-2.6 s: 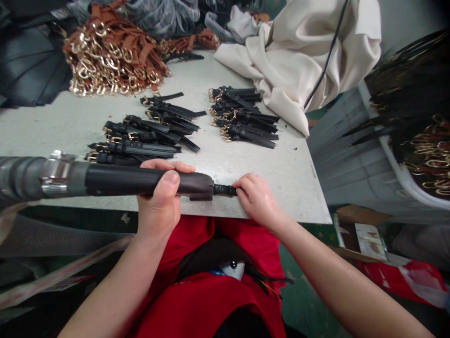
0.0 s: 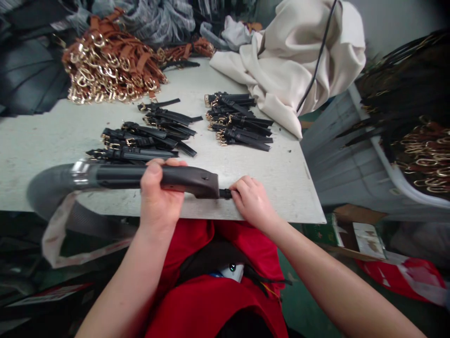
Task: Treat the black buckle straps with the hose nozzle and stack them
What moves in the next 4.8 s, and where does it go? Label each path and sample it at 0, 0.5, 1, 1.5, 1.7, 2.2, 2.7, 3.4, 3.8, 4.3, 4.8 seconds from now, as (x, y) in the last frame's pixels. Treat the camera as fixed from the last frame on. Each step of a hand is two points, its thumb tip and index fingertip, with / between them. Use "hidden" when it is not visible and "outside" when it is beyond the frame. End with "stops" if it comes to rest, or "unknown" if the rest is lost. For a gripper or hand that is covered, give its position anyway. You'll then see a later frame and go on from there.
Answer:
black hose nozzle: (158, 177) (119, 200) (116, 204) (146, 190) (175, 175) (126, 186) (95, 214) (94, 218) (87, 224) (85, 224) (165, 184)
black buckle strap: (231, 194) (221, 192) (220, 193) (229, 194) (229, 195) (223, 192) (222, 191) (221, 191) (221, 192) (217, 196) (223, 198)
left hand: (162, 163)/(162, 166) (121, 187)/(126, 184) (121, 193)/(125, 189) (176, 177)/(168, 175) (200, 169)/(189, 166) (156, 175)/(144, 173) (115, 202)/(112, 196) (115, 205)/(115, 199) (107, 210)/(108, 203) (102, 210)/(104, 202) (172, 172)/(167, 174)
right hand: (234, 190)/(230, 192) (220, 196)/(219, 197) (220, 198)/(218, 198) (232, 190)/(228, 190) (232, 191)/(226, 191) (231, 191)/(225, 190) (222, 195)/(219, 192) (222, 196)/(219, 192) (221, 194)/(220, 186) (222, 200)/(220, 200) (226, 195)/(224, 198)

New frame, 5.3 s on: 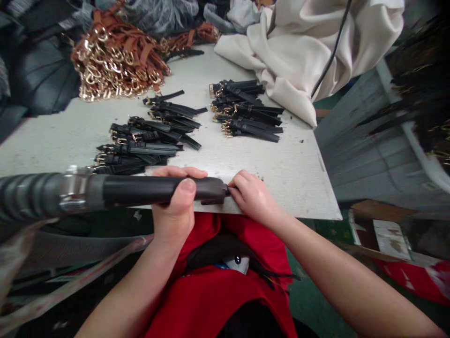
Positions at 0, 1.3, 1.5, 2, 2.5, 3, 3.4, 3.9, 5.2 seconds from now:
black hose nozzle: (165, 191) (140, 195) (124, 195) (159, 186) (171, 183) (175, 173) (145, 172) (154, 175) (191, 181)
left hand: (198, 179)/(187, 176) (158, 186)/(154, 184) (135, 181)/(133, 182) (187, 178)/(177, 174) (199, 174)/(187, 170) (199, 162)/(188, 162) (162, 157)/(154, 160) (173, 162)/(165, 162) (203, 178)/(195, 172)
right hand: (231, 188)/(228, 191) (229, 192)/(225, 188) (228, 191)/(227, 187) (233, 193)/(227, 187) (234, 192)/(228, 186) (234, 190)/(230, 185) (233, 191)/(227, 183) (233, 191)/(228, 185) (212, 183)/(213, 185)

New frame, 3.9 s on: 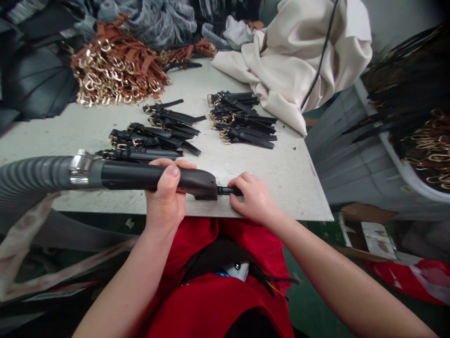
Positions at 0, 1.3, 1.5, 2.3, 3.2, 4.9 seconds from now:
black hose nozzle: (160, 178) (195, 184) (180, 181) (176, 188) (173, 194) (99, 209)
black buckle strap: (231, 191) hidden hidden hidden (237, 202) (232, 203)
left hand: (178, 166)/(170, 166) (207, 181)/(198, 175) (195, 177)/(200, 174) (159, 166)/(163, 174) (189, 189)/(182, 184) (114, 197)/(121, 194)
right hand: (232, 194)/(227, 189) (212, 187)/(213, 189) unknown

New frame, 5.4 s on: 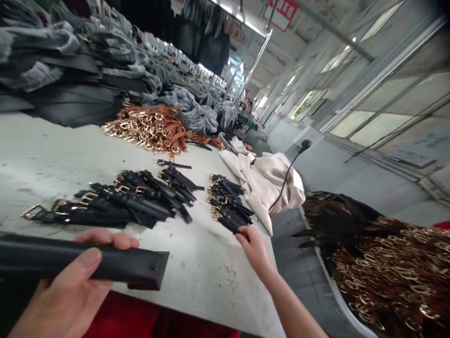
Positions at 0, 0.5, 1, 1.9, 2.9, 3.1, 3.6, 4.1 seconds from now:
black hose nozzle: (77, 274) (54, 274) (34, 302) (163, 243) (172, 239) (193, 245) (156, 230) (122, 259)
black buckle strap: hidden hidden (193, 224) (201, 263) (201, 266) (205, 268) (199, 264) (198, 262)
right hand: (238, 234)/(237, 234) (215, 196)/(217, 193) (210, 232)/(205, 224) (197, 267)/(193, 261) (207, 267)/(202, 263) (208, 266)/(202, 262) (207, 267)/(201, 262) (192, 266)/(192, 261)

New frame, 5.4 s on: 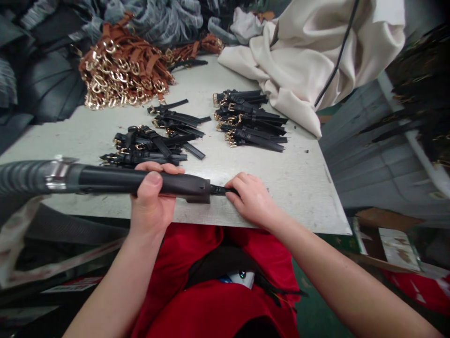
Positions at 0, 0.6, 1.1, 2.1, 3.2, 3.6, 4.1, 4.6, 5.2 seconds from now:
black hose nozzle: (146, 182) (183, 170) (131, 183) (100, 233) (145, 211) (107, 216) (167, 198) (168, 197) (137, 215)
black buckle strap: (226, 191) (237, 188) (228, 196) (212, 217) (224, 217) (223, 219) (236, 217) (239, 218) (217, 215)
left hand: (170, 169)/(164, 169) (198, 164)/(188, 163) (148, 168)/(140, 169) (109, 224)/(119, 211) (151, 193)/(153, 192) (116, 199)/(119, 196) (192, 190)/(182, 187) (184, 187)/(176, 184) (155, 199)/(153, 196)
right hand: (229, 190)/(225, 189) (232, 189)/(227, 185) (230, 190)/(225, 186) (225, 206)/(227, 205) (232, 205)/(223, 193) (234, 203)/(223, 192) (235, 202)/(224, 189) (235, 202)/(224, 189) (229, 206)/(223, 203)

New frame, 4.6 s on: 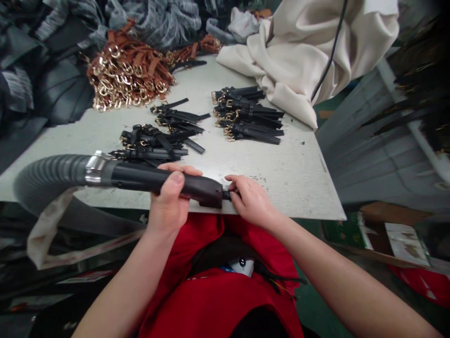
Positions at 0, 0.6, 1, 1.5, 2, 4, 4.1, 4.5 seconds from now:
black hose nozzle: (169, 182) (142, 199) (148, 200) (152, 208) (145, 205) hidden hidden (78, 231)
black buckle strap: (229, 194) (212, 197) (210, 198) (211, 199) (205, 203) (225, 128) (222, 128) (184, 130)
left hand: (182, 173)/(176, 172) (157, 185)/(156, 184) (163, 189)/(161, 187) (157, 198)/(153, 193) (164, 195)/(161, 191) unknown
right hand: (233, 192)/(222, 181) (228, 196)/(222, 195) (229, 197)/(223, 194) (230, 195)/(226, 195) (229, 195)/(226, 195) (248, 133)/(254, 131) (242, 132)/(249, 126) (166, 147)/(166, 139)

